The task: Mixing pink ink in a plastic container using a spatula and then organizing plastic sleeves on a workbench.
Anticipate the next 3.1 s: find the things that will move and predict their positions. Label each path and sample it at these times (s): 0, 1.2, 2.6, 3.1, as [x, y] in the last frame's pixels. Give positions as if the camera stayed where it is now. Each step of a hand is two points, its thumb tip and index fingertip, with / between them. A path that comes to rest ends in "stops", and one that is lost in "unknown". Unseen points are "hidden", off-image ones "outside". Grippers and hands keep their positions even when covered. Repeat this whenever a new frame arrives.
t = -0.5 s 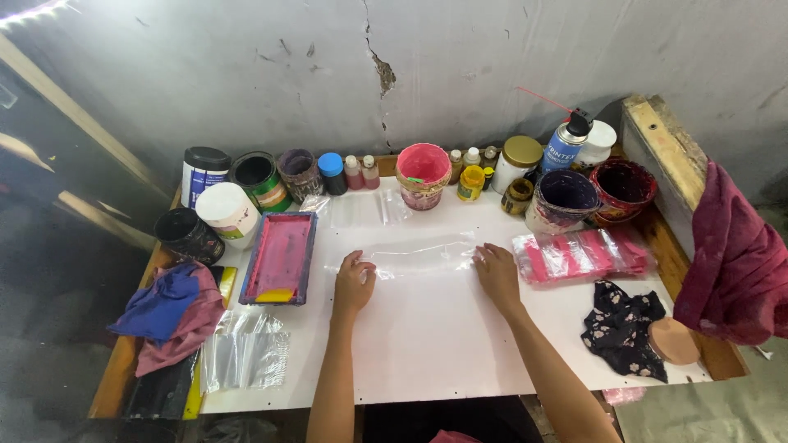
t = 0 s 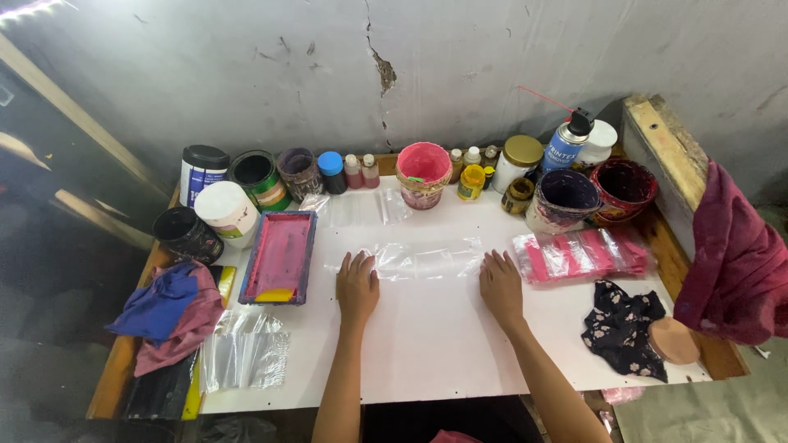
left hand: [372, 271]/[373, 258] [385, 275]/[382, 263] [382, 275]/[378, 259] [313, 269]/[305, 255]
right hand: [486, 266]/[486, 259] [472, 260]/[478, 248] [478, 263]/[483, 251] [452, 261]/[454, 248]

